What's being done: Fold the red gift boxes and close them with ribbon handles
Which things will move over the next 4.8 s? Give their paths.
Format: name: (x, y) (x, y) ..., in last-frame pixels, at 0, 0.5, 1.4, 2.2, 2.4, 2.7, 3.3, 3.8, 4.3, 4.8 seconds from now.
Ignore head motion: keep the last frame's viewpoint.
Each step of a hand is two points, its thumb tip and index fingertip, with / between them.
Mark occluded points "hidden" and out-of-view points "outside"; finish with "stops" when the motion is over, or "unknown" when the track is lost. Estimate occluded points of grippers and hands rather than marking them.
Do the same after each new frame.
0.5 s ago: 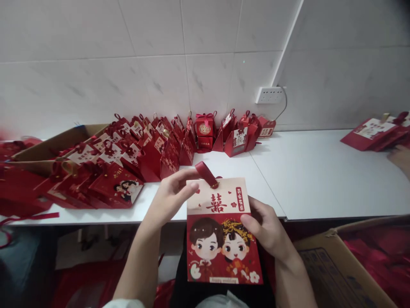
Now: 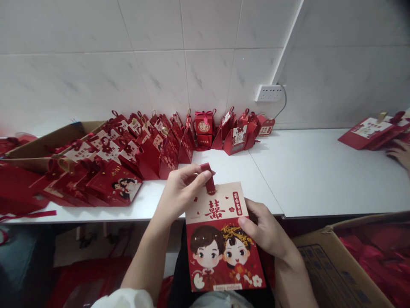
red gift box with cartoon couple: (223, 238) (221, 227) (227, 234) (234, 244) (235, 243) (234, 242) (243, 270) (234, 233) (220, 226) (243, 183)
left hand: (211, 172)/(213, 177) (212, 184)/(220, 183) (222, 197)/(218, 196) (225, 203)/(224, 202) (223, 204)/(222, 205) (223, 208)/(221, 210) (226, 223)/(225, 225) (227, 202)/(224, 182) (210, 180)/(211, 186) (222, 203)/(219, 177)
right hand: (234, 215)/(220, 207) (226, 203)/(229, 184) (228, 198)/(237, 200) (235, 204)/(243, 202) (234, 208)/(242, 204) (231, 210)/(243, 208) (236, 223)/(251, 225) (233, 201)/(242, 199) (227, 225)/(231, 188) (258, 189)/(239, 188)

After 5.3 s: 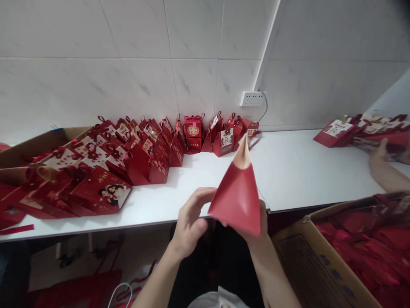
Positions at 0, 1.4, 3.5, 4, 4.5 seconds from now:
red gift box with cartoon couple: (237, 192) (256, 182) (216, 203) (239, 197) (238, 190)
left hand: (208, 219)/(216, 190) (201, 202)/(201, 213) (201, 206)/(203, 195) (215, 241)/(223, 215) (221, 239)/(226, 209)
right hand: (248, 194)/(228, 197) (252, 194)/(232, 191) (219, 236)/(234, 187) (248, 199)/(231, 212) (249, 200)/(226, 199)

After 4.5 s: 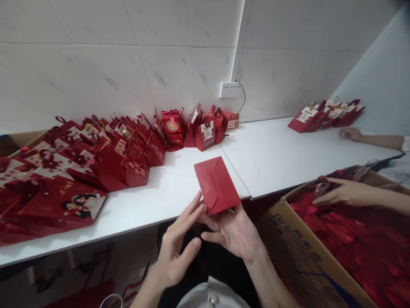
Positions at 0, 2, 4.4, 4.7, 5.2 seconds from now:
red gift box with cartoon couple: (217, 185) (291, 204) hidden hidden hidden
red floral gift box with gold characters: (135, 164) (135, 164) (129, 165) (146, 191) (196, 209)
left hand: (199, 238)/(203, 206) (216, 195)/(216, 196) (131, 173)/(124, 171) (122, 185)/(129, 185) (182, 169)/(181, 171)
right hand: (229, 192)/(205, 195) (310, 222)/(307, 211) (228, 208)/(230, 211) (191, 209)/(193, 191) (200, 194)/(197, 185)

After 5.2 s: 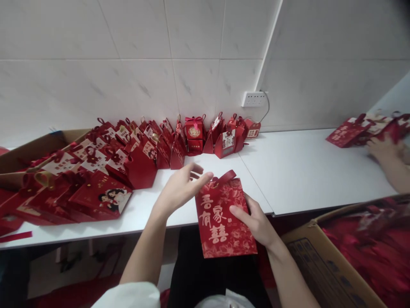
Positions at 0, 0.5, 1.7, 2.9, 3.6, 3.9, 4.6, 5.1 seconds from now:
red floral gift box with gold characters: (225, 218) (223, 224) (226, 222) (230, 227) (235, 241) (235, 236) (241, 239) (234, 233)
left hand: (212, 176)/(208, 177) (229, 174)/(213, 181) (231, 176)/(218, 185) (238, 183)/(226, 190) (232, 200)/(228, 201) (233, 199)/(228, 200) (239, 204)/(236, 207) (230, 198)/(230, 198)
right hand: (229, 204)/(223, 194) (235, 213)/(243, 189) (229, 200)/(231, 195) (233, 200)/(232, 199) (238, 201)/(238, 206) (239, 201)/(238, 198) (238, 190)/(237, 195) (236, 201)/(233, 189)

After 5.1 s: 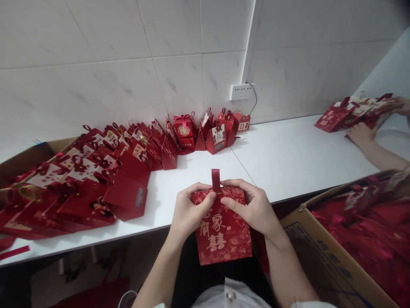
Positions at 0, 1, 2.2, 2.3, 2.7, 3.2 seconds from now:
red floral gift box with gold characters: (222, 226) (222, 223) (232, 216) (233, 217) (230, 224) (231, 228)
plain red gift box with small label: hidden (147, 197) (153, 167) (157, 169) stops
left hand: (216, 192)/(216, 192) (214, 188)/(214, 187) (166, 182)/(150, 172) (176, 184)/(171, 176) (216, 180)/(216, 176) (220, 179)/(218, 176)
right hand: (221, 195)/(219, 184) (227, 193)/(227, 174) (241, 198)/(239, 191) (242, 197)/(239, 190) (233, 199)/(229, 192) (230, 203)/(227, 196)

